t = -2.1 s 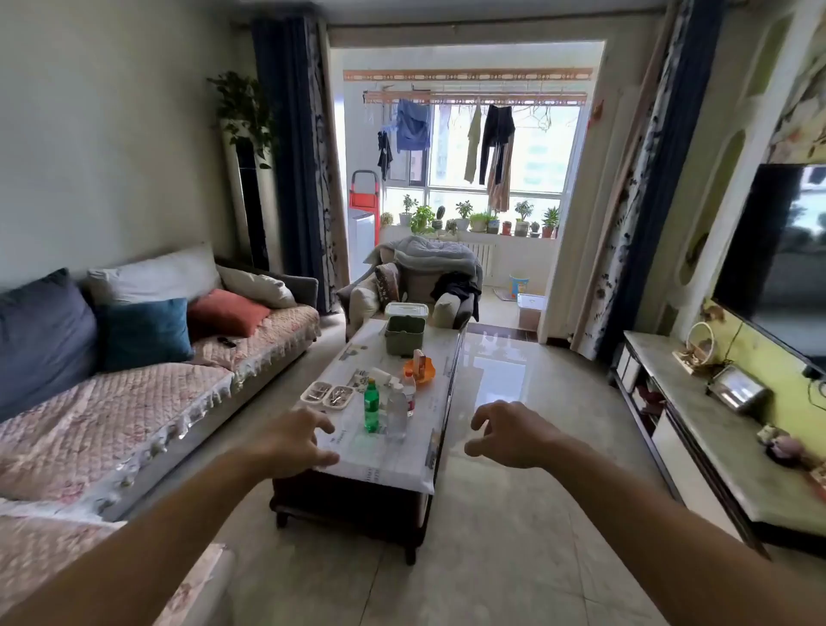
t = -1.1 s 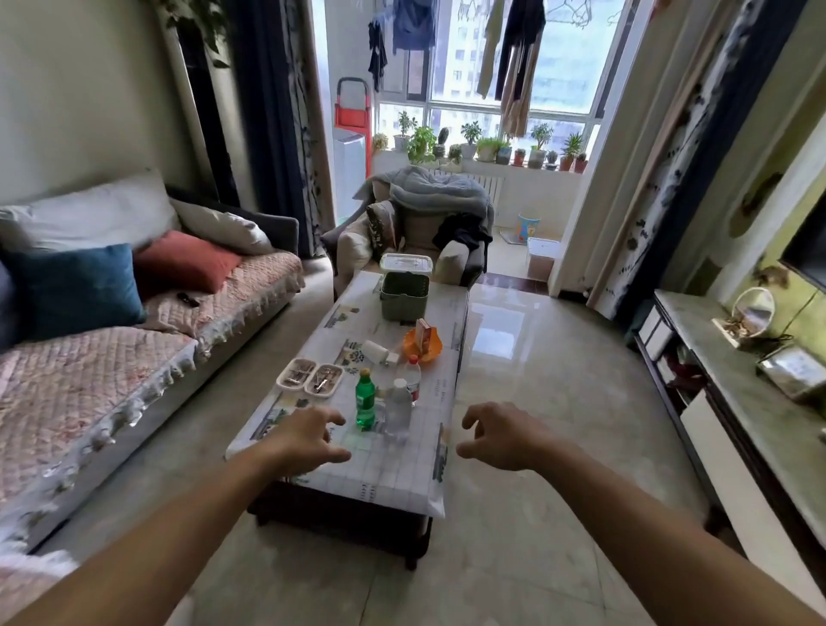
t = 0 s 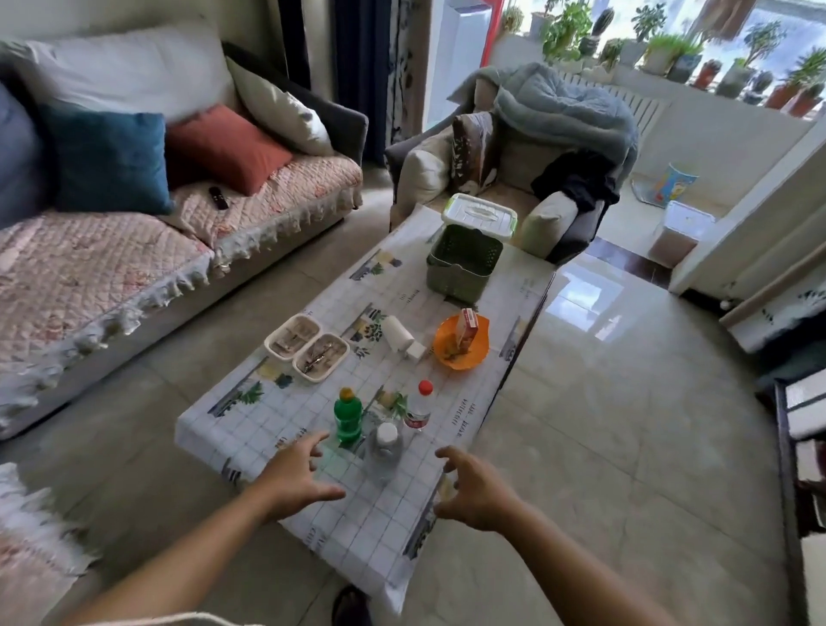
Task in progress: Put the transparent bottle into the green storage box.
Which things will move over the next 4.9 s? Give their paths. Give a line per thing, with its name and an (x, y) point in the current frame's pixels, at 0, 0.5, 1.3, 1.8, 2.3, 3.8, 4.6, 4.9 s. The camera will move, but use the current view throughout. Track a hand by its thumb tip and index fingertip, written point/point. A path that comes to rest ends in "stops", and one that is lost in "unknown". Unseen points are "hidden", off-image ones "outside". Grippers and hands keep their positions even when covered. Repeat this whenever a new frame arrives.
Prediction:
transparent bottle with white cap: (385, 448) (385, 448) (402, 436) (494, 348) (580, 275) (501, 182) (463, 231) (459, 242)
left hand: (349, 492)/(332, 427) (384, 470)/(363, 420) (415, 448)/(402, 402) (523, 366)/(498, 312) (615, 288)/(583, 247) (526, 177)/(504, 154) (481, 225)/(456, 218) (474, 237)/(451, 229)
right hand: (431, 508)/(436, 449) (402, 480)/(408, 431) (386, 454)/(398, 416) (485, 393)/(503, 334) (578, 305)/(588, 257) (517, 190)/(498, 174) (474, 232)/(460, 223) (469, 241)/(454, 231)

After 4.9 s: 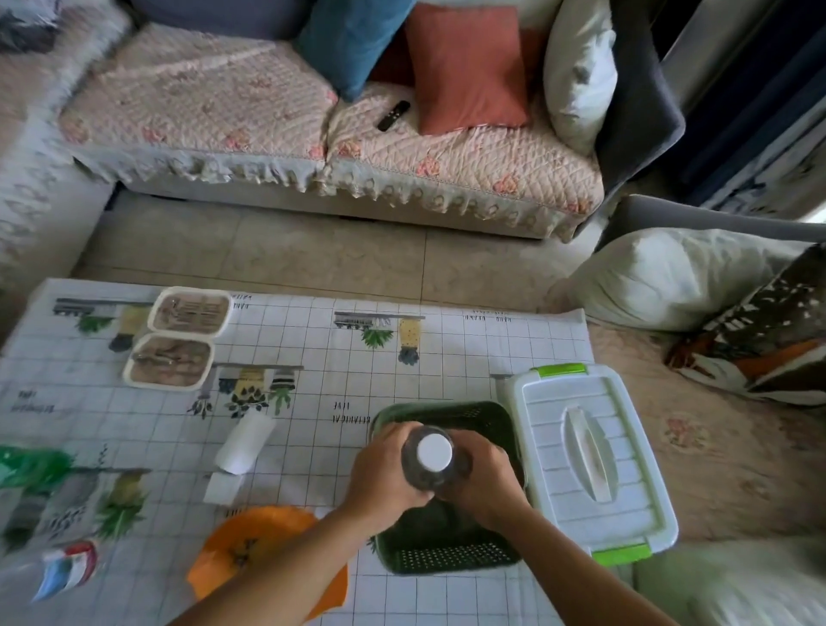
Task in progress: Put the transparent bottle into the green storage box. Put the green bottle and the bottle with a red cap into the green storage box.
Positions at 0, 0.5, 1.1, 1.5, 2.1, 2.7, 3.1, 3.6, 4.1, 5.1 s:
green bottle with yellow cap: (31, 467) (31, 467) (31, 467) (31, 467) (31, 467) (31, 467) (31, 467) (31, 467) (3, 461) outside
clear bottle with red cap: (47, 572) (47, 572) (47, 572) (47, 572) (47, 572) (47, 572) (47, 572) (47, 572) (46, 577) outside
left hand: (441, 494)/(427, 427) (437, 480)/(425, 425) (396, 477)/(400, 432) (232, 525)/(241, 456) outside outside outside outside outside outside
right hand: (433, 485)/(438, 436) (427, 479)/(437, 431) (452, 487)/(460, 431) (411, 507)/(433, 481) outside outside outside outside/(42, 553) outside/(42, 565) outside

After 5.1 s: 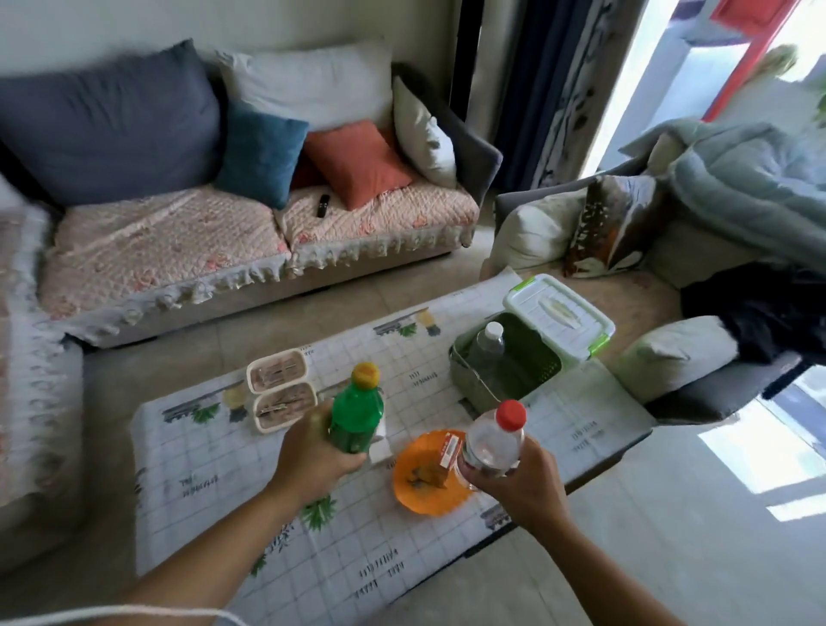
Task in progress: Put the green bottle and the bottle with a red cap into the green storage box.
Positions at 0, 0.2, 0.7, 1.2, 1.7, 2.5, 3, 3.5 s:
green bottle with yellow cap: (355, 413) (438, 389) (528, 343) (507, 299) (504, 331) (512, 360) (505, 372) (509, 372)
clear bottle with red cap: (493, 441) (562, 414) (604, 355) (582, 312) (564, 308) (542, 331) (532, 343) (529, 351)
left hand: (369, 459)/(356, 421) (454, 434)/(430, 384) (536, 373)/(518, 330) (527, 324)/(507, 298) (534, 337)/(513, 318) (532, 364)/(512, 346) (523, 374)/(501, 360) (524, 375)/(504, 359)
right hand: (460, 471)/(485, 433) (533, 441)/(552, 408) (584, 376)/(599, 351) (570, 329)/(581, 311) (562, 323)/(559, 301) (541, 345)/(541, 326) (533, 354)/(533, 338) (537, 360)/(528, 347)

